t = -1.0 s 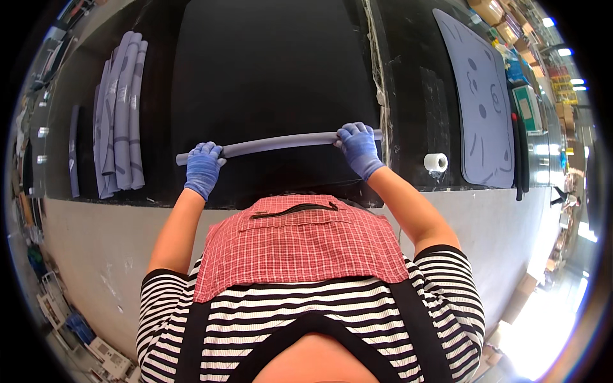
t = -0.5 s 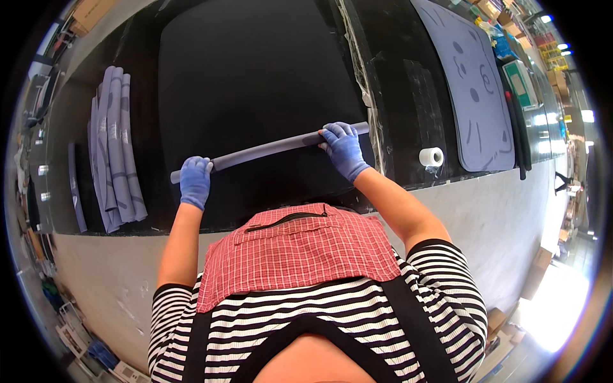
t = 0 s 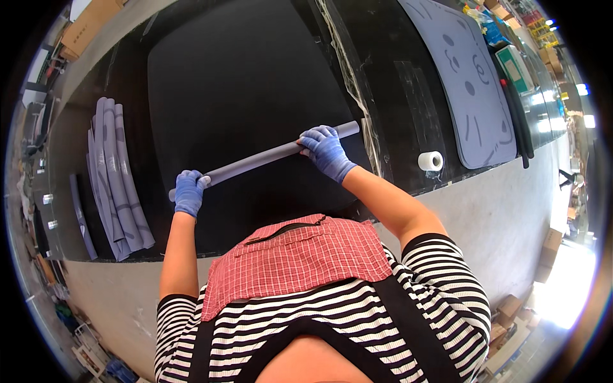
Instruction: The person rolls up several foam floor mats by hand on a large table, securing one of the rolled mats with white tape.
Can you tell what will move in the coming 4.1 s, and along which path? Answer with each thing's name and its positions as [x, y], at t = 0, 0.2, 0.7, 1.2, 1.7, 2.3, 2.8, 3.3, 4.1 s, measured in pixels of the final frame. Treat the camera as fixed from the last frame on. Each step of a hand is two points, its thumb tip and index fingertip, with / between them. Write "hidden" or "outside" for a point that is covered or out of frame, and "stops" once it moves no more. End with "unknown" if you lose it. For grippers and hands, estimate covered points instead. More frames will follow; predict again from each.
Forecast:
purple-gray foam mat with black backing: [259, 160] [258, 156] [263, 163] [251, 135] [251, 136] [239, 95] [229, 83] [237, 99] [242, 103]
left hand: [206, 179]/[201, 180] [220, 186]/[209, 166] [227, 192]/[203, 174] [201, 130]/[182, 124] [201, 143]/[188, 134] [217, 106]/[202, 96] [203, 99]/[194, 88] [192, 134]/[183, 120] [220, 114]/[210, 93]
right hand: [302, 152]/[300, 142] [298, 143]/[295, 136] [300, 162]/[297, 138] [279, 123]/[282, 100] [268, 111]/[271, 90] [250, 78]/[252, 63] [266, 77]/[253, 59] [279, 88]/[273, 74] [262, 91]/[265, 78]

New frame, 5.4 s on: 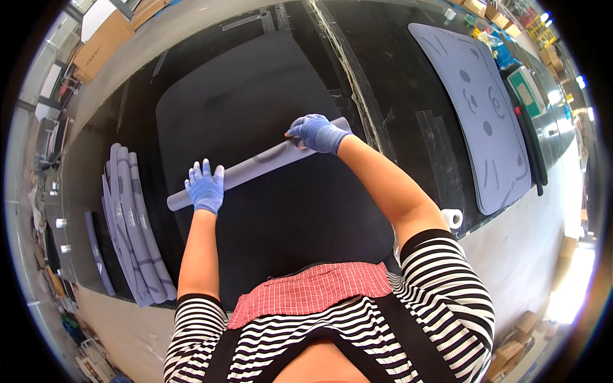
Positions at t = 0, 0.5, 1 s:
purple-gray foam mat with black backing: [260, 164] [248, 130] [293, 225]
left hand: [221, 168]/[203, 160] [229, 157]/[215, 131] [267, 247]/[253, 230]
right hand: [301, 146]/[288, 136] [269, 124]/[271, 104] [339, 221]/[330, 202]

